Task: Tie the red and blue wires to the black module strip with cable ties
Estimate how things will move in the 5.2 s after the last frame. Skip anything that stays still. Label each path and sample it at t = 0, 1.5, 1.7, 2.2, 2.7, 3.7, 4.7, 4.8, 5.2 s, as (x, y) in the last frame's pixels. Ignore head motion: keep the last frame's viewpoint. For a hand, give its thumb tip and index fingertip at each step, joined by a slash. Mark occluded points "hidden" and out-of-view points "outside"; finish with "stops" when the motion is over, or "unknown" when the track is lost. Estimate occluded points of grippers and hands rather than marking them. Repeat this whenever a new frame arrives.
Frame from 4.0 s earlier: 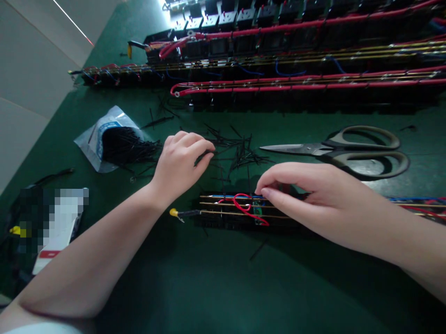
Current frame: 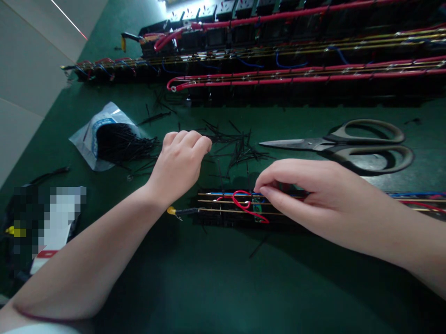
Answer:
black cable tie: hidden (222, 186) (222, 194) (233, 247) (240, 222) (248, 193) (254, 193) (254, 195) (258, 189)
left hand: (198, 149)/(208, 152) (228, 176)/(237, 182) (231, 179)/(239, 185) (260, 228)/(270, 233) (270, 251)/(258, 256) (244, 192)/(241, 178) (247, 194)/(251, 194) stops
right hand: (261, 188)/(258, 201) (254, 199)/(254, 205) (250, 201)/(253, 206) (256, 220)/(239, 211) (261, 191)/(244, 189) (257, 197)/(249, 197) (257, 196)/(256, 198) (254, 197)/(255, 200) (265, 178)/(266, 182)

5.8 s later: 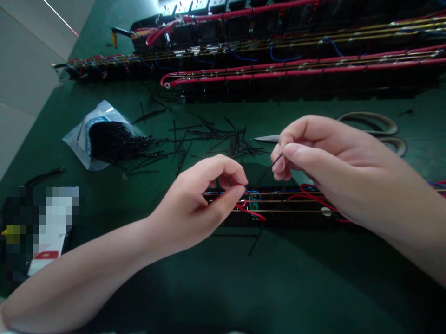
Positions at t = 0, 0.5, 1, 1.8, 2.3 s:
black cable tie: (272, 165) (270, 173) (256, 189) hidden hidden
left hand: (237, 187)/(245, 188) (237, 187)/(246, 190) (244, 200)/(252, 197) (249, 211)/(253, 220) (246, 216)/(250, 223)
right hand: (276, 146)/(278, 156) (273, 155)/(272, 166) (258, 183)/(261, 192) (254, 186)/(260, 198) (255, 186)/(260, 198)

